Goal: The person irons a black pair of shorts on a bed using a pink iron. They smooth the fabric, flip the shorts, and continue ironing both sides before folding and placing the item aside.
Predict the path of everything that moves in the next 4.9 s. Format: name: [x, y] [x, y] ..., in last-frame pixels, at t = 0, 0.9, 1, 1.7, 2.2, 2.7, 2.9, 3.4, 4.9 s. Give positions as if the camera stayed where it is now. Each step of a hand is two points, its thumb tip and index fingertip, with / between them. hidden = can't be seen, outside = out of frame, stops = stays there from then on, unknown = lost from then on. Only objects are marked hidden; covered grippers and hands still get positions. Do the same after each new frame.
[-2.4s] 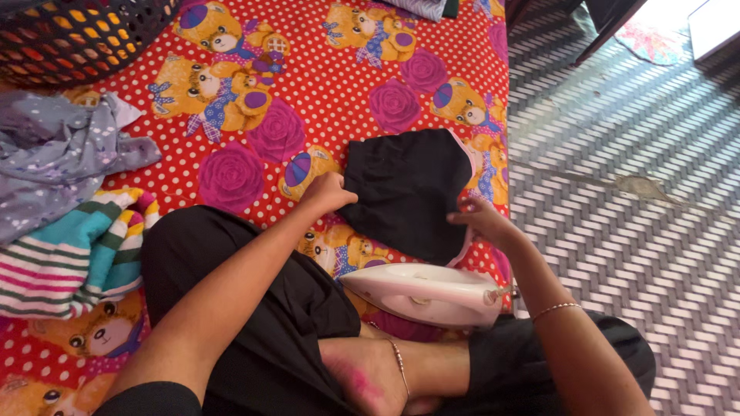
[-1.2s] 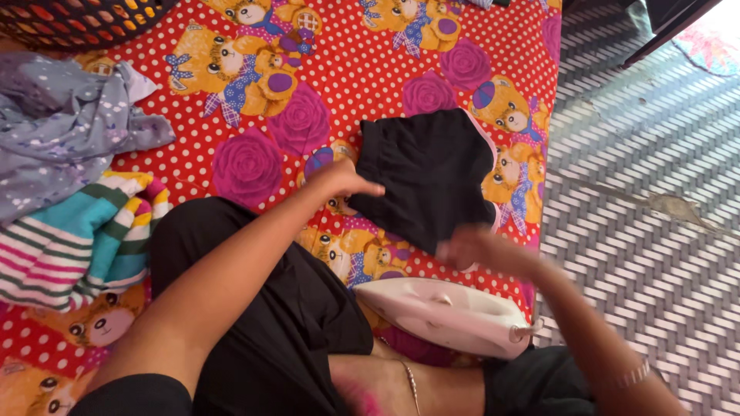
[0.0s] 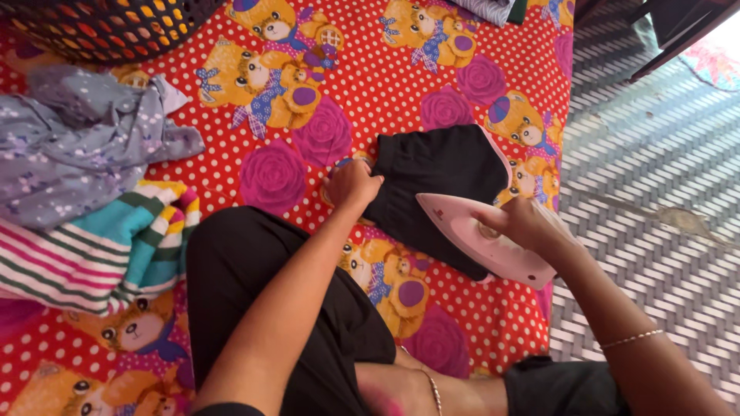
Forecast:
black shorts with pink trim: [437, 188] [442, 187] [443, 185] [440, 187] [444, 186] [441, 191] [467, 196] [475, 145] [428, 198]
pink clothes iron: [488, 239] [469, 237] [469, 233] [467, 242] [495, 299] [455, 312] stops
left hand: [381, 180]/[367, 175] [380, 210]/[362, 196] [378, 208]/[360, 200] [372, 205]/[361, 197] [374, 199]/[364, 193] [412, 162]/[393, 150] [458, 156]/[465, 129] [491, 81]/[506, 64] [414, 133]/[398, 119]
right hand: [479, 219]/[487, 225] [458, 224]/[446, 201] [451, 221]/[439, 197] [452, 231]/[440, 208] [480, 304]/[462, 274] [464, 238]/[454, 215] [504, 164]/[498, 114] [548, 182]/[537, 173] [478, 159]/[488, 163]

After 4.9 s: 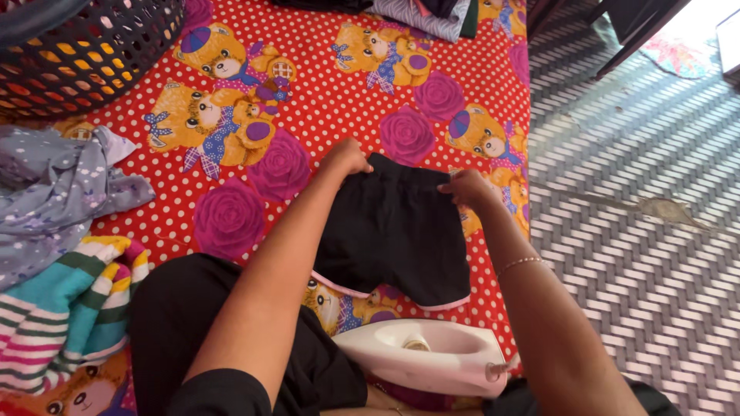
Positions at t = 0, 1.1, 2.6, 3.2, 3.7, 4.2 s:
black shorts with pink trim: [395, 231] [399, 222] [385, 223] [388, 218] stops
pink clothes iron: [425, 355] [425, 355] [457, 258] [458, 240] [461, 279] [444, 272]
left hand: [372, 167]/[355, 153] [419, 297]/[409, 285] [433, 163]/[439, 152] [420, 243]/[409, 204] [402, 249]/[394, 216] [391, 245]/[382, 214]
right hand: [442, 185]/[453, 187] [475, 278]/[487, 272] [458, 223]/[460, 195] [458, 204]/[462, 180] [453, 244]/[458, 215] [432, 240]/[436, 210]

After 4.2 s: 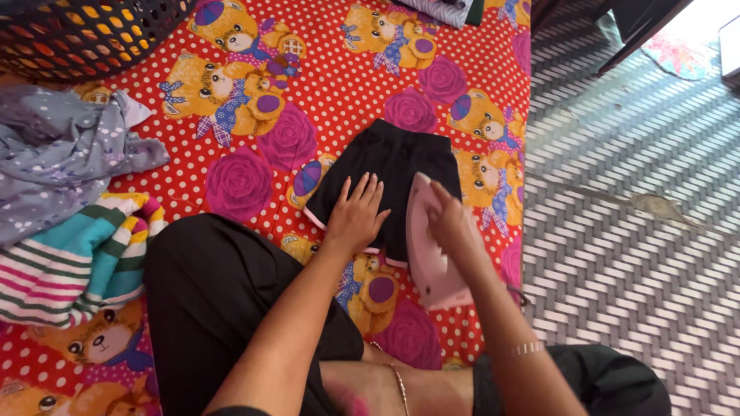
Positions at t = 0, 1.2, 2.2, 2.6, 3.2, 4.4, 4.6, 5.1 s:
black shorts with pink trim: [391, 187] [382, 192] [384, 187] [375, 185] [387, 192] [390, 191] [390, 193] [399, 197]
pink clothes iron: [439, 243] [427, 216] [419, 246] [416, 216] [436, 213] [464, 215] [471, 219] [500, 270]
left hand: [390, 212]/[382, 183] [370, 216]/[375, 194] [370, 217]/[371, 191] [381, 208]/[368, 188] [387, 215]/[376, 191] [383, 214]/[376, 192] stops
right hand: [430, 206]/[434, 179] [416, 176]/[423, 156] [411, 203]/[419, 182] [411, 174]/[419, 156] [429, 172]/[437, 153] [465, 175]/[473, 159] [471, 178]/[480, 160] [490, 228]/[499, 204]

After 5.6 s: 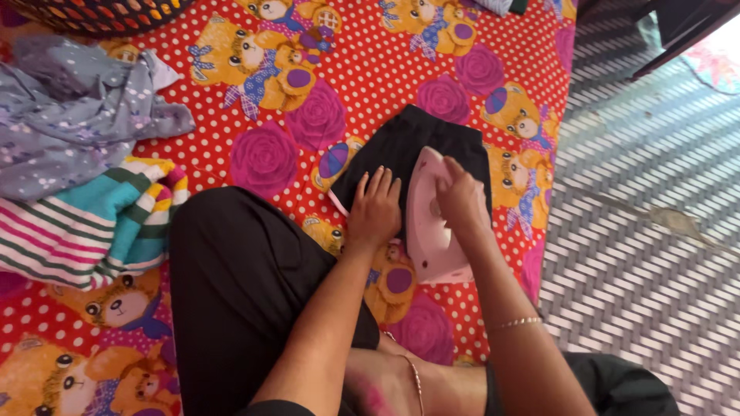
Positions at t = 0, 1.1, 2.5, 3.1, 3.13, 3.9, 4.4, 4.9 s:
pink clothes iron: [439, 220] [448, 211] [485, 228] [490, 211] [491, 216] [455, 233] [439, 196] [448, 221]
right hand: [438, 175]/[444, 155] [452, 167]/[461, 149] [489, 186]/[501, 170] [498, 169]/[509, 153] [498, 173]/[510, 156] [459, 195]/[471, 171] [441, 153]/[450, 137] [452, 179]/[463, 160]

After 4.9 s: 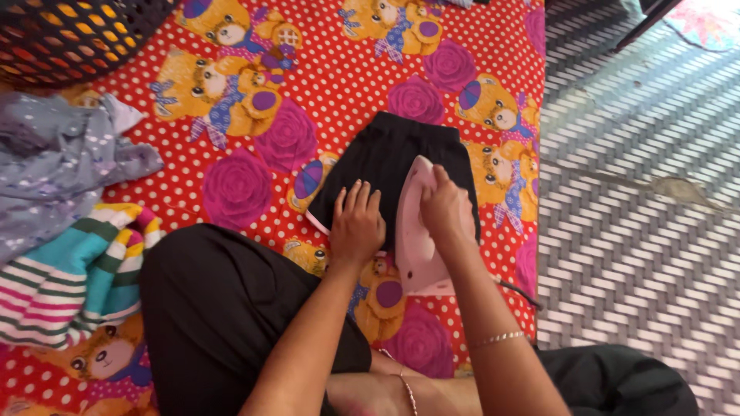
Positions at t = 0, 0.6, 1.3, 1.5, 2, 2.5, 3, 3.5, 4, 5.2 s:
pink clothes iron: [430, 229] [447, 236] [458, 238] [455, 203] [471, 238] [472, 242] [477, 201] [502, 248] [430, 234] [443, 227]
right hand: [428, 186]/[437, 164] [443, 192]/[452, 170] [455, 195]/[466, 172] [448, 163]/[460, 143] [469, 195]/[481, 173] [472, 196]/[485, 176] [480, 157]/[489, 140] [503, 203]/[517, 181] [422, 194]/[428, 169] [438, 183]/[447, 163]

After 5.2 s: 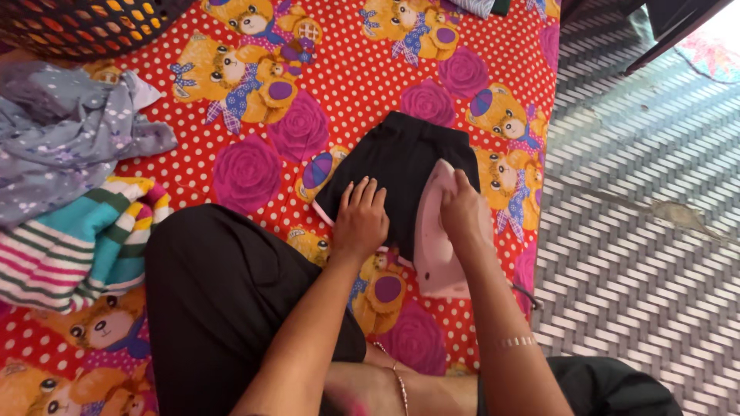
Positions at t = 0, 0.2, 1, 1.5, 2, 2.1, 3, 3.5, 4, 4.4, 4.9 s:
black shorts with pink trim: [402, 185] [401, 182] [401, 186] [400, 184] [401, 184] [401, 187] [399, 194] [401, 190] [400, 201] [390, 188] [393, 195]
pink clothes iron: [447, 231] [449, 220] [462, 212] [471, 233] [483, 237] [486, 257] [407, 203] [432, 215] [391, 162] [431, 227] [382, 186]
left hand: [382, 209]/[381, 188] [381, 210]/[380, 188] [380, 209]/[380, 189] [380, 209]/[379, 189] [377, 206]/[377, 186] [378, 207]/[378, 187] [369, 137]/[357, 133] [367, 129]/[360, 132] [360, 139]/[351, 129] [326, 191]/[310, 178] [314, 202]/[301, 202]
right hand: [447, 187]/[457, 168] [447, 178]/[458, 158] [460, 169]/[473, 150] [474, 189]/[488, 170] [492, 194]/[505, 175] [498, 213]/[512, 193] [397, 157]/[406, 136] [408, 177]/[411, 150] [367, 124]/[372, 103] [408, 197]/[404, 170] [355, 157]/[353, 131]

